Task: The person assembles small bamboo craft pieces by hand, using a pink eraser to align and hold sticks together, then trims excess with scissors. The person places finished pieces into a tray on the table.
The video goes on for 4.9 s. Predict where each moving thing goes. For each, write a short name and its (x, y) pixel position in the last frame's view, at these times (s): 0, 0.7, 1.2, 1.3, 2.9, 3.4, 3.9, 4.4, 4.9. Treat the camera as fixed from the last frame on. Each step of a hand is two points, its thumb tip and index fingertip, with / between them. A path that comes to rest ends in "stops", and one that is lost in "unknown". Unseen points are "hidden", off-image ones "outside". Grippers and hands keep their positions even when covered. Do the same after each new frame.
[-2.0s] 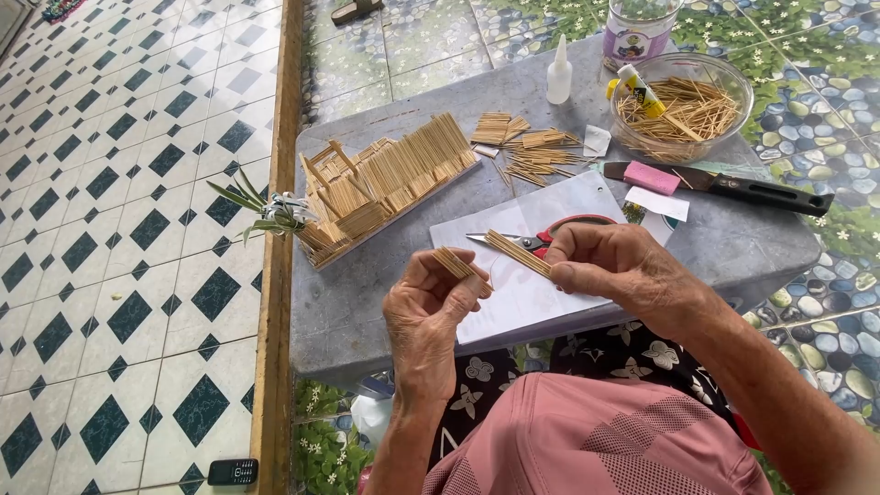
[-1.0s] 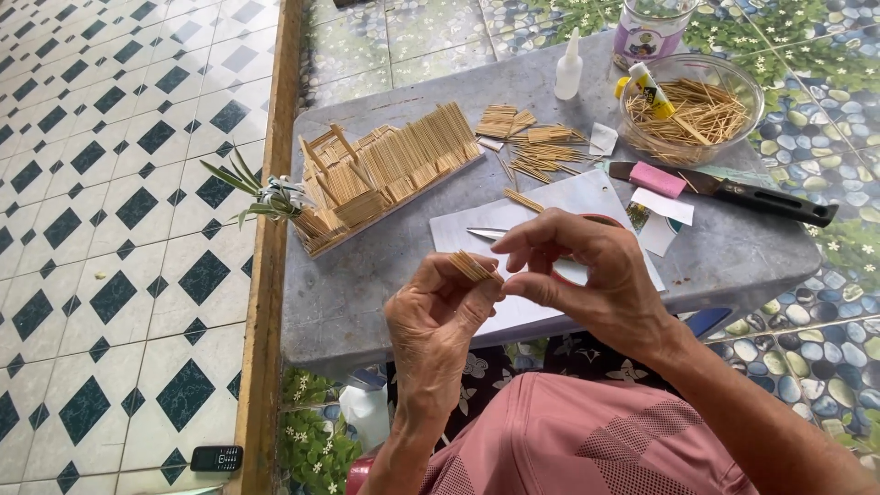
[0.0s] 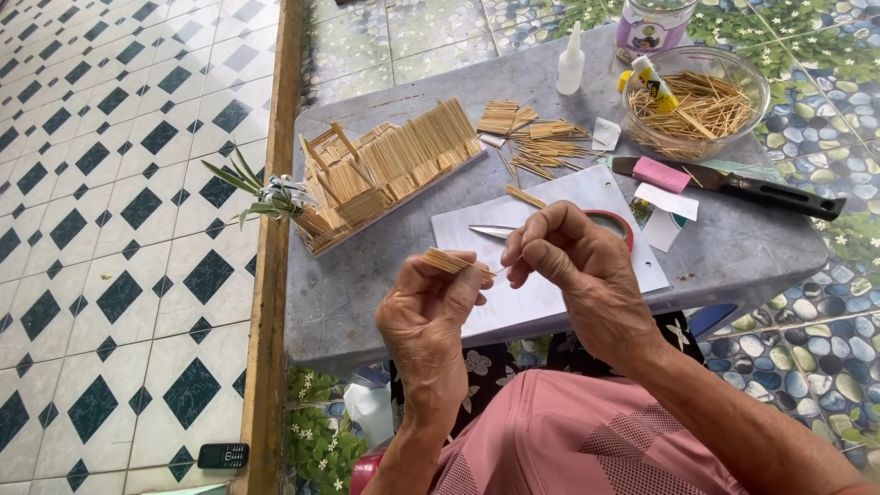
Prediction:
flat bamboo stick bundle: (454, 263) (453, 248) (505, 277) (504, 277) hidden hidden (505, 278) (513, 277) (517, 279)
pink eraser: (661, 175) (661, 175) (661, 175) (661, 175) (625, 213) (590, 253) (554, 256) (541, 246) (548, 263)
left hand: (481, 269)/(469, 261) (471, 263)/(471, 250) (515, 282)/(522, 285) (515, 283)/(520, 285) unknown
right hand: (526, 246)/(525, 248) (619, 282)/(611, 277) (656, 187)/(655, 177) (663, 179)/(662, 169) (606, 230)/(611, 204) (586, 273)/(567, 237) (547, 275)/(554, 247) (545, 259)/(544, 241) (547, 259)/(552, 250)

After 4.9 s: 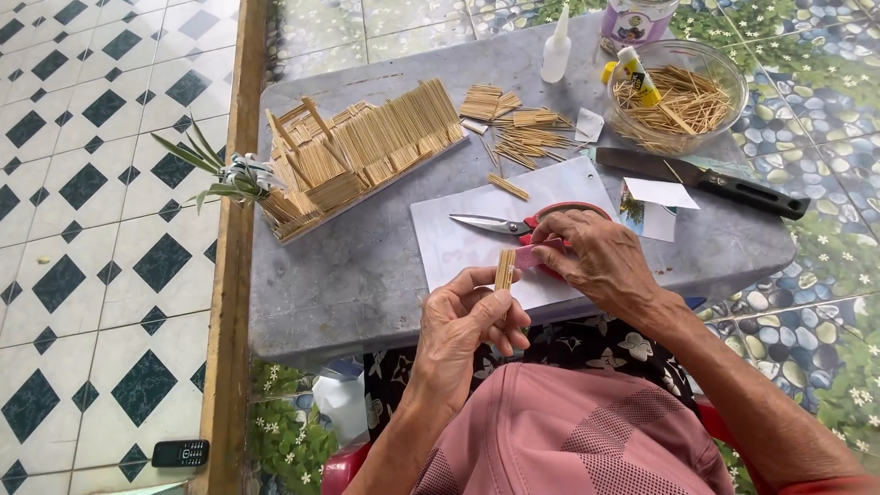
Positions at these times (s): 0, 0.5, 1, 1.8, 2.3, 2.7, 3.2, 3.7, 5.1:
flat bamboo stick bundle: (505, 272) (495, 269) (493, 268) (492, 272) (498, 276) (494, 271) (498, 274) (499, 278) (526, 279)
pink eraser: (533, 256) (535, 249) (534, 251) (521, 247) (528, 230) (533, 231) (538, 238) stops
right hand: (533, 251)/(538, 242) (555, 215)/(555, 213) (515, 266)/(518, 237) (531, 262)/(511, 236) (541, 245)/(520, 216) (535, 245)/(525, 226) (511, 277)/(509, 264) (512, 272)/(510, 272) (539, 276)/(535, 284)

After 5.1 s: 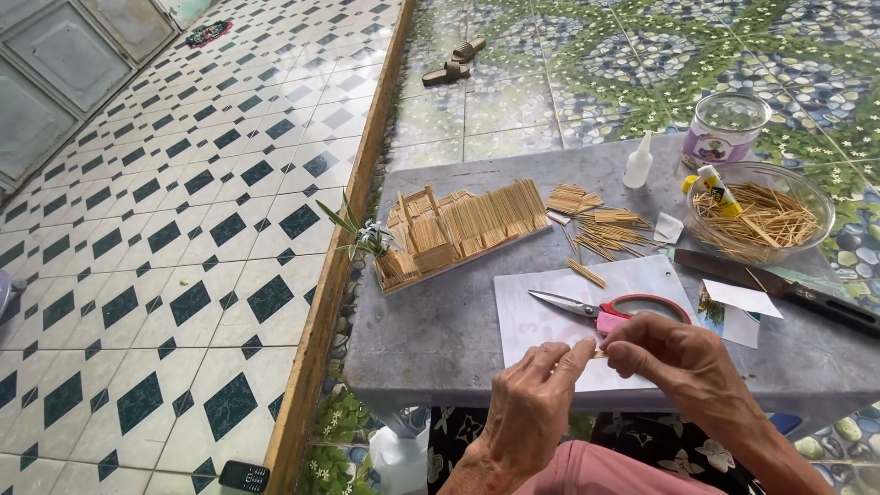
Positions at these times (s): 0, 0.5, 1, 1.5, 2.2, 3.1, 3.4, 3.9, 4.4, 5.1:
flat bamboo stick bundle: (598, 351) (579, 341) (570, 342) (574, 346) (580, 339) (578, 345) (566, 346) (589, 368) stops
left hand: (570, 363)/(588, 334) (583, 365)/(572, 325) (570, 352)/(570, 349) (565, 345)/(562, 344) (554, 338)/(558, 341) (574, 349)/(570, 345) (567, 343)/(565, 339) (602, 373)/(594, 374) (601, 378)/(595, 379) (593, 369)/(589, 362)
right hand: (610, 350)/(606, 358) (612, 347)/(604, 333) (604, 350)/(601, 340) (588, 351)/(587, 340) (606, 334)/(593, 337) (609, 341)/(605, 340) (593, 354)/(587, 356) (595, 368)/(600, 364) (598, 367)/(602, 369) (642, 327)/(639, 320)

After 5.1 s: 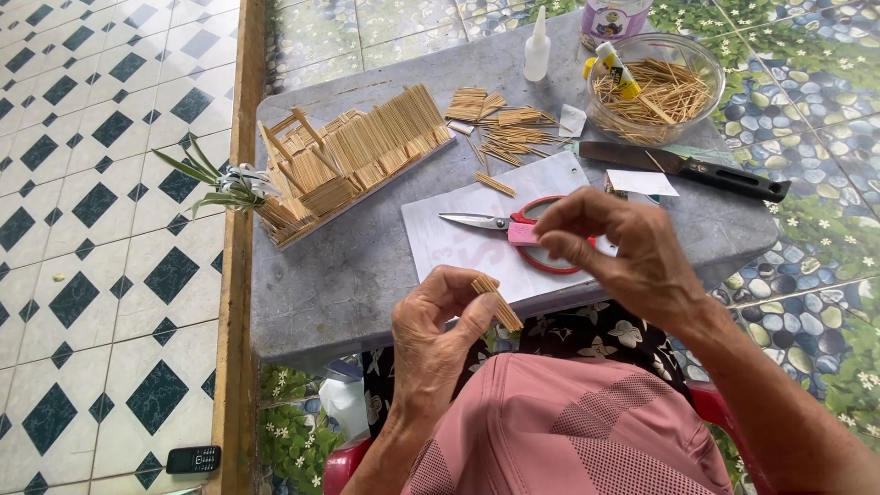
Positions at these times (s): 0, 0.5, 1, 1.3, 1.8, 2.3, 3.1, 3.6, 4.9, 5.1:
flat bamboo stick bundle: (496, 302) (505, 293) (480, 283) (470, 281) (464, 276) (432, 265) (429, 264) (402, 258) (413, 263) (415, 264)
pink eraser: (527, 234) (527, 234) (527, 234) (527, 234) (527, 234) (518, 231) (467, 260) stops
red-handled scissors: (517, 226) (517, 226) (517, 226) (517, 226) (517, 226) (517, 226) (514, 229) (555, 269) (547, 285) (546, 286)
left hand: (498, 297)/(495, 289) (510, 304)/(516, 301) (479, 282)/(492, 276) (493, 286)/(491, 277) (476, 281)/(479, 283) (447, 272)/(448, 271) (436, 272)/(440, 272) (408, 263)/(414, 254) (425, 268)/(428, 262) (426, 268)/(428, 264)
right hand: (546, 240)/(544, 232) (509, 295)/(490, 280) (508, 269)/(505, 269) (500, 282)/(502, 284) (558, 225)/(556, 212) (523, 240)/(524, 216) (547, 254)/(548, 232) (565, 297)/(568, 252) (564, 310)/(557, 269) (565, 311)/(556, 271)

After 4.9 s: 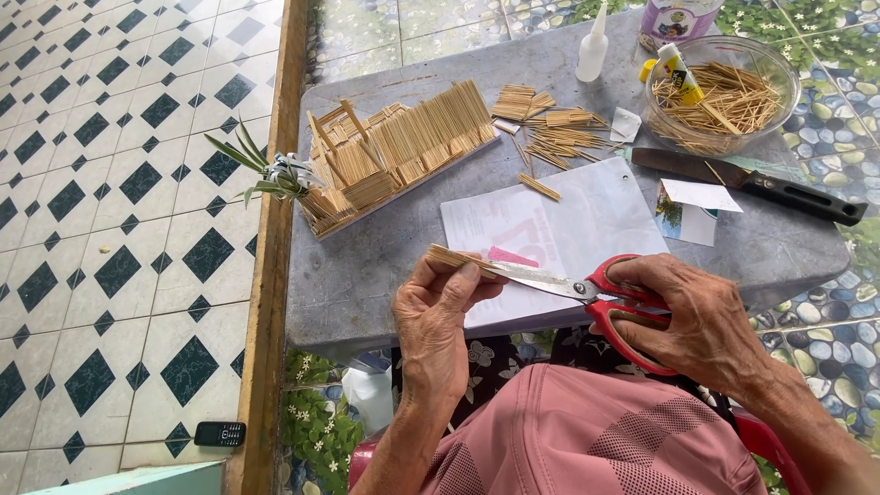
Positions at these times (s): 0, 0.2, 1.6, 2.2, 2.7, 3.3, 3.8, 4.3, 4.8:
flat bamboo stick bundle: (463, 263) (465, 263) (478, 267) (479, 268) (479, 269) (451, 261) (523, 287) stops
red-handled scissors: (598, 294) (598, 295) (596, 302) (595, 304) (594, 306) (587, 245) stops
left hand: (476, 269)/(478, 262) (477, 268)/(478, 264) (492, 276)/(492, 271) (494, 276)/(493, 278) (495, 277)/(492, 280) (461, 265)/(462, 261) (538, 292)/(535, 290) (542, 298)/(539, 298) (547, 296)/(542, 298)
right hand: (613, 322)/(609, 278) (614, 322)/(608, 280) (601, 333)/(611, 288) (602, 331)/(614, 297) (598, 333)/(617, 299) (595, 269)/(602, 236) (551, 311)/(556, 286) (548, 304)/(554, 301) (550, 303)/(558, 303)

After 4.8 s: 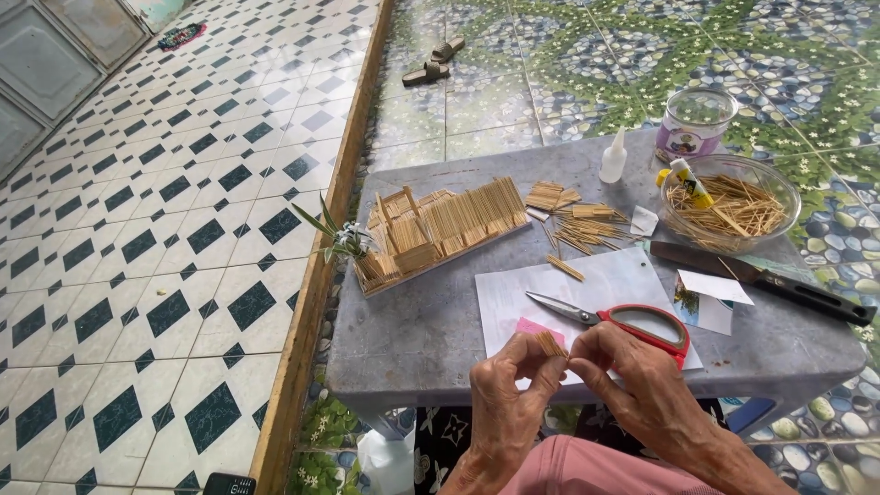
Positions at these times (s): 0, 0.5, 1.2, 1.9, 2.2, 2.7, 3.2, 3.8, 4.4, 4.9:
flat bamboo stick bundle: (551, 345) (555, 343) (554, 344) (554, 346) (514, 324) (542, 342) (557, 346) (557, 350) (557, 353) (541, 343)
single thin bamboo stick: hidden hidden hidden (567, 357) (578, 344) (591, 291) stops
left hand: (569, 353)/(564, 355) (574, 351)/(567, 353) (563, 354)/(561, 359) (559, 355)/(555, 368) (521, 338)/(521, 341) (556, 353)/(554, 351) (564, 353)/(560, 366) (568, 364)/(573, 358) (569, 365)/(572, 353) (553, 356)/(557, 343)
right hand: (571, 364)/(579, 366) (576, 363)/(582, 364) (579, 364)/(581, 371) (579, 367)/(586, 383) (594, 375)/(602, 384) (603, 311)/(599, 304) (563, 346)/(566, 345) (607, 306)/(606, 300) (572, 343)/(572, 334) (613, 310)/(609, 299)

